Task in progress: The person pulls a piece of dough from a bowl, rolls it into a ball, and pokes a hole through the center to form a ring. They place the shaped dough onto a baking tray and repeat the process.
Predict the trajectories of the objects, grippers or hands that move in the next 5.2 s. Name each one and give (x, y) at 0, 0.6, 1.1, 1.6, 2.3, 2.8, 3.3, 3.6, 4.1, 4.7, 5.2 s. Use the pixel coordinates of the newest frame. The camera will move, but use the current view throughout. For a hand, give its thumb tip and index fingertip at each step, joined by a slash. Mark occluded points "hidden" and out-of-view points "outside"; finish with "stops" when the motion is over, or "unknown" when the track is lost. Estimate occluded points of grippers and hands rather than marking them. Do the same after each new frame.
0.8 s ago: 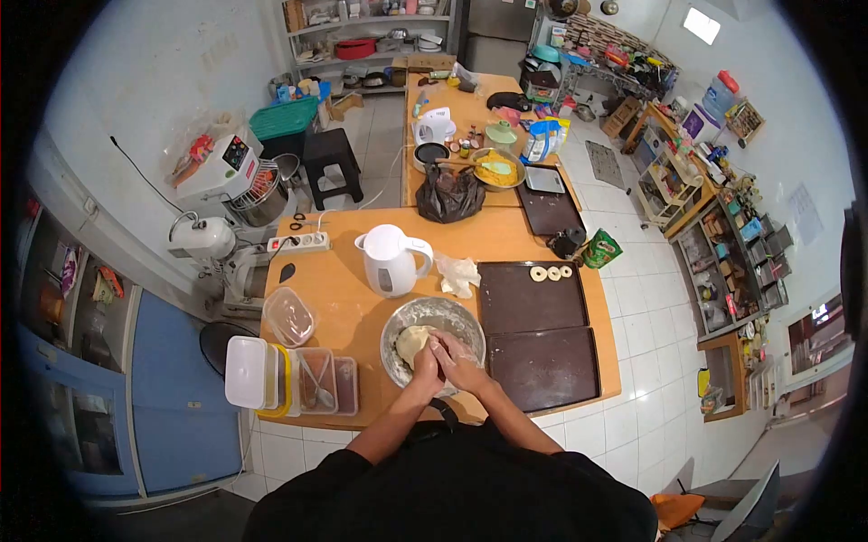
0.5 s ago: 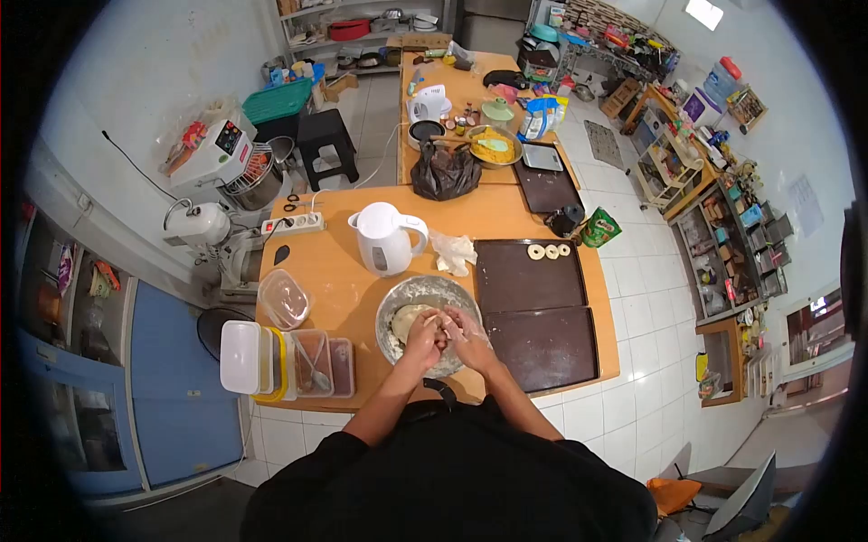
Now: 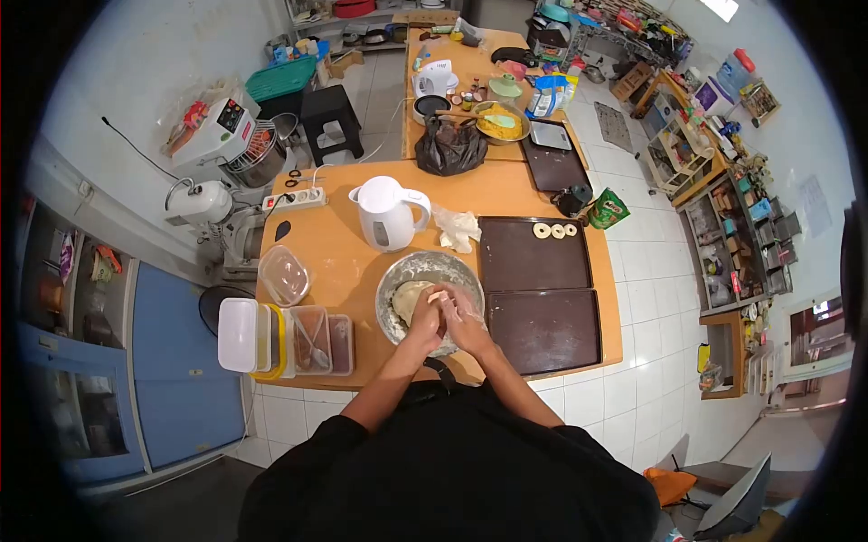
small piece of dough: (438, 297) hidden hidden hidden (425, 304) (453, 303) (463, 290) (454, 284) (458, 288) (444, 289) (449, 298)
left hand: (441, 288)/(449, 287) (419, 279)/(436, 263) (403, 270)/(430, 254) (398, 267)/(422, 243) (386, 272)/(399, 253) (415, 280)/(428, 279) stops
right hand: (446, 294)/(442, 283) (435, 283)/(440, 264) (423, 290)/(437, 247) (415, 286)/(423, 244) (424, 296)/(416, 290) (440, 295)/(439, 301) (442, 279)/(446, 288) (456, 268)/(446, 272) (462, 269)/(454, 256) (445, 271)/(442, 267) (447, 277)/(447, 285)

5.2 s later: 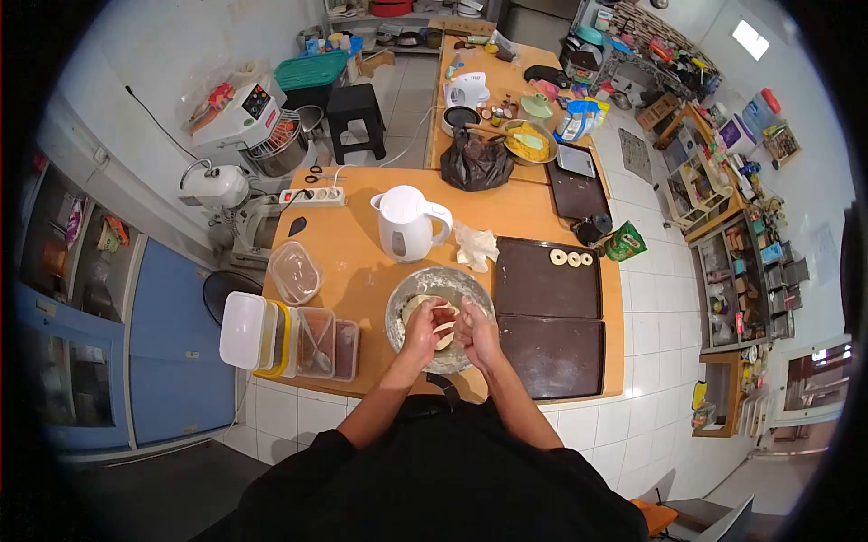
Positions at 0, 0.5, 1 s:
right hand: (465, 299)/(463, 307) (455, 307)/(455, 301) (438, 313)/(460, 282)

